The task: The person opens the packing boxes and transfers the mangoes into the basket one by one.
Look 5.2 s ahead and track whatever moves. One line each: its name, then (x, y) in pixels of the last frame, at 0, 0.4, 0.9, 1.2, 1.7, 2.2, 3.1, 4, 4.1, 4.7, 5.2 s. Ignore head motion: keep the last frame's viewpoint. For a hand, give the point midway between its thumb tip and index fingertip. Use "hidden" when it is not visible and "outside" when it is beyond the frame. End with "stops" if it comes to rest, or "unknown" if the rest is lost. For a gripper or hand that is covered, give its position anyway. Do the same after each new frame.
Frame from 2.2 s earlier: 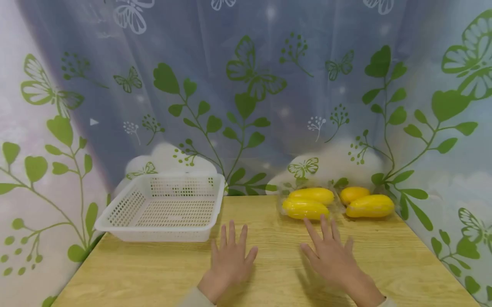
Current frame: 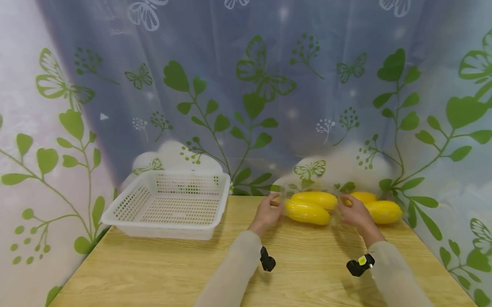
clear plastic clamshell box: (310, 208) (306, 209) (303, 211) (302, 213) (298, 218) (295, 222) (293, 228) (291, 230) stops
yellow mango: (307, 212) (304, 214) (300, 218) (299, 220) (295, 225) (293, 230) (290, 236) (288, 239) stops
yellow mango: (314, 200) (311, 201) (308, 204) (307, 206) (304, 211) (300, 214) (297, 220) (296, 223) stops
left hand: (281, 196) (278, 200) (274, 205) (272, 208) (268, 213) (266, 218) (264, 224) (261, 228) stops
right hand: (335, 196) (332, 199) (329, 202) (328, 204) (325, 210) (322, 214) (321, 218) stops

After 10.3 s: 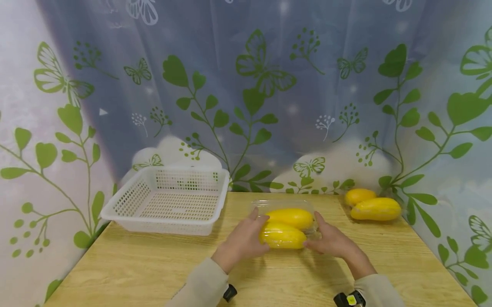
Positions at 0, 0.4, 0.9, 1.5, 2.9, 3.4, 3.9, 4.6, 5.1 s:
clear plastic clamshell box: (284, 227) (284, 227) (284, 227) (284, 227) (283, 224) (282, 221) (282, 220) stops
left hand: (267, 227) (266, 226) (265, 222) (267, 213) (261, 199) (259, 187) (258, 180) (254, 173) (256, 187)

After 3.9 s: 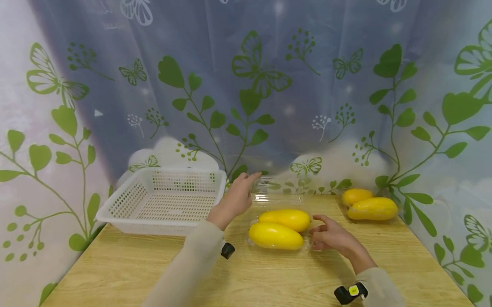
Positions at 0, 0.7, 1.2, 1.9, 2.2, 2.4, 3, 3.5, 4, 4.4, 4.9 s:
clear plastic clamshell box: (279, 220) (279, 217) (279, 217) (279, 221) (279, 224) (278, 226) (277, 234) stops
yellow mango: (276, 236) (276, 236) (276, 236) (276, 236) (276, 236) (276, 236) (275, 250) stops
left hand: (255, 180) (250, 173) (253, 188) (266, 206) (273, 219) (276, 228) (276, 238) (275, 243) stops
right hand: (309, 222) (310, 222) (310, 223) (310, 229) (310, 230) stops

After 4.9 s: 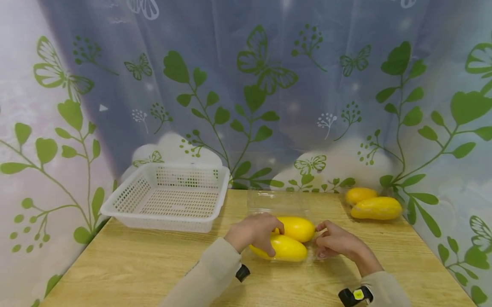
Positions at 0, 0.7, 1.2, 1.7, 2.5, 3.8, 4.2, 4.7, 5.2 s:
yellow mango: (279, 248) (280, 247) (280, 247) (282, 242) (282, 238) (275, 222) (276, 217) (273, 213) (269, 207)
left hand: (278, 242) (279, 242) (280, 241) (280, 235) (278, 231) (270, 216) (270, 211) (264, 208) (261, 201)

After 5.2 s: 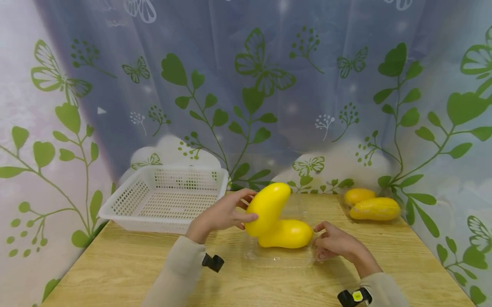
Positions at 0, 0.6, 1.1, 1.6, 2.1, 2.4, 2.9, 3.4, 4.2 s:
yellow mango: (267, 209) (257, 200) (247, 195) (232, 189) (220, 188) (213, 186) (200, 183) (188, 183) (178, 180)
left hand: (259, 203) (250, 194) (242, 188) (227, 183) (217, 182) (210, 181) (199, 178) (189, 179) (181, 174)

